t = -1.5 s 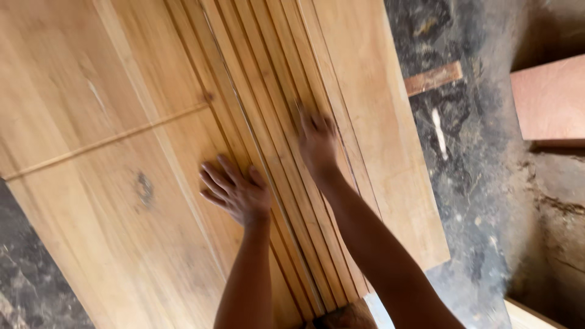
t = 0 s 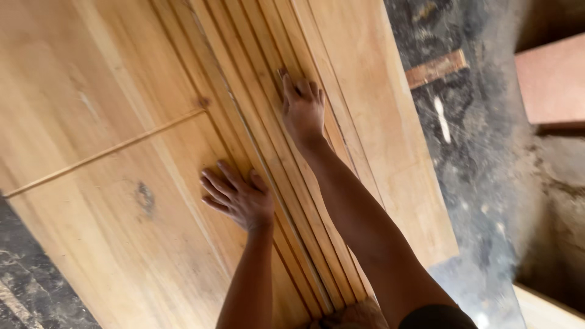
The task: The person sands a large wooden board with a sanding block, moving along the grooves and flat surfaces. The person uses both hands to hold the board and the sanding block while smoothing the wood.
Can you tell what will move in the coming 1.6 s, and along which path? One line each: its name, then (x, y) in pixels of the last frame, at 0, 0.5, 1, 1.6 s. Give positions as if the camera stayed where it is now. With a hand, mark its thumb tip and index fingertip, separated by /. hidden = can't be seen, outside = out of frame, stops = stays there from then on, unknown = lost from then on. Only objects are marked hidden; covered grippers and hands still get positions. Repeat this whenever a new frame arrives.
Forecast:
small sanding block: (282, 74) (278, 71) (286, 86) (271, 48)
right hand: (290, 102)/(287, 83) (287, 96)/(285, 79) (290, 105)/(288, 89) (279, 69)/(275, 51)

